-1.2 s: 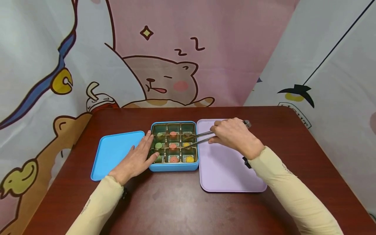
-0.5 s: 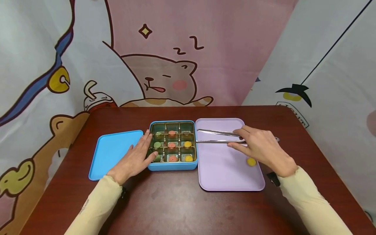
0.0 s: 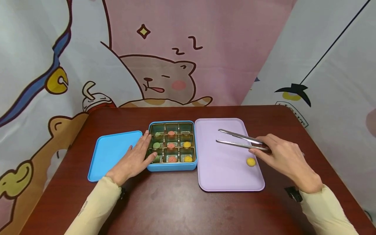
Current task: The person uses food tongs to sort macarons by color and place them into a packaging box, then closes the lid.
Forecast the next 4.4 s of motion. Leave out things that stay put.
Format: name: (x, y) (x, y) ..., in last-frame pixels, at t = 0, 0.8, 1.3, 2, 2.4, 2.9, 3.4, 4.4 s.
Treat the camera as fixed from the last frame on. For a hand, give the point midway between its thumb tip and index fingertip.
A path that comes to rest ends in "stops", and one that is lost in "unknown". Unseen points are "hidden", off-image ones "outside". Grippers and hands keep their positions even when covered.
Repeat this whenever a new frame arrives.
metal food tongs: (256, 143) (288, 155) (293, 161) (296, 163) (286, 159) (279, 157) stops
yellow macaron: (251, 162) (251, 162) (251, 162) (250, 161) (244, 156) (238, 154) (238, 154) (239, 149)
right hand: (258, 148) (286, 159) (292, 164) (293, 167) (285, 162) (277, 161) stops

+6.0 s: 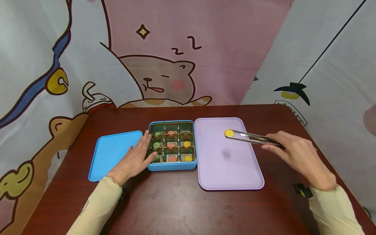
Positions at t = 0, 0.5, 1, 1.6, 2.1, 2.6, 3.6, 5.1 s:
metal food tongs: (269, 140) (261, 136) (253, 131) (237, 125) (228, 124) (223, 126) (218, 124) (212, 123)
yellow macaron: (229, 133) (222, 129) (215, 124) (199, 121) (191, 121) (188, 125) (187, 126) (185, 132)
right hand: (270, 145) (263, 140) (254, 136) (238, 129) (227, 128) (223, 129) (218, 126) (215, 127)

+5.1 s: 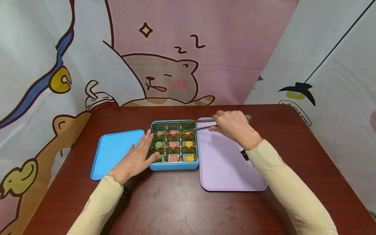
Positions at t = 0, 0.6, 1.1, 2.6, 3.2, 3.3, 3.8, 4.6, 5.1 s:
metal food tongs: (215, 123) (230, 131) (247, 137) (289, 154) (295, 159) (296, 159) (297, 161) (301, 164) (301, 164)
right hand: (218, 127) (230, 133) (250, 139) (293, 157) (300, 162) (301, 163) (301, 157) (247, 153) (219, 156)

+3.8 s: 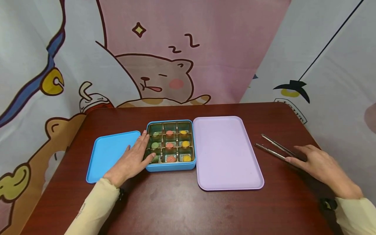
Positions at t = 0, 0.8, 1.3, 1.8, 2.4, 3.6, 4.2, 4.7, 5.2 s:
blue square box lid: (113, 156) (113, 156) (113, 156) (113, 156) (113, 156) (115, 157) (110, 159) (104, 151) (111, 137)
left hand: (155, 145) (151, 144) (135, 144) (115, 144) (101, 147) (94, 157) (91, 146) (80, 136) (82, 125)
right hand: (297, 155) (243, 152) (216, 156) (200, 161) (197, 161) unknown

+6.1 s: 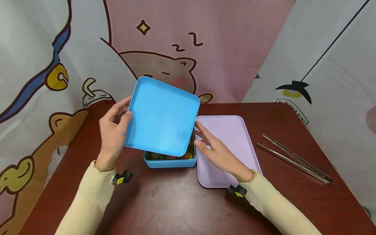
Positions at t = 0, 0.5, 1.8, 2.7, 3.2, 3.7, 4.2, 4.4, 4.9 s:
blue square box lid: (162, 117) (172, 114) (173, 110) (173, 119) (172, 122) (172, 127) (171, 132) (171, 134) (171, 138)
left hand: (133, 104) (143, 103) (145, 109) (146, 119) (149, 121) (153, 128) (156, 138) (156, 140) (157, 145)
right hand: (199, 130) (206, 116) (206, 116) (207, 120) (202, 124) (199, 131) (197, 141) (196, 144) (195, 147)

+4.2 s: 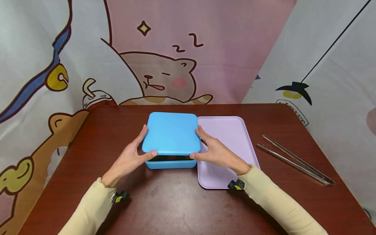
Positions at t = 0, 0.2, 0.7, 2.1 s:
blue square box lid: (172, 133) (172, 135) (171, 139) (171, 141)
left hand: (156, 139) (156, 141) (157, 146) (157, 149)
right hand: (197, 142) (196, 145) (195, 148) (194, 149)

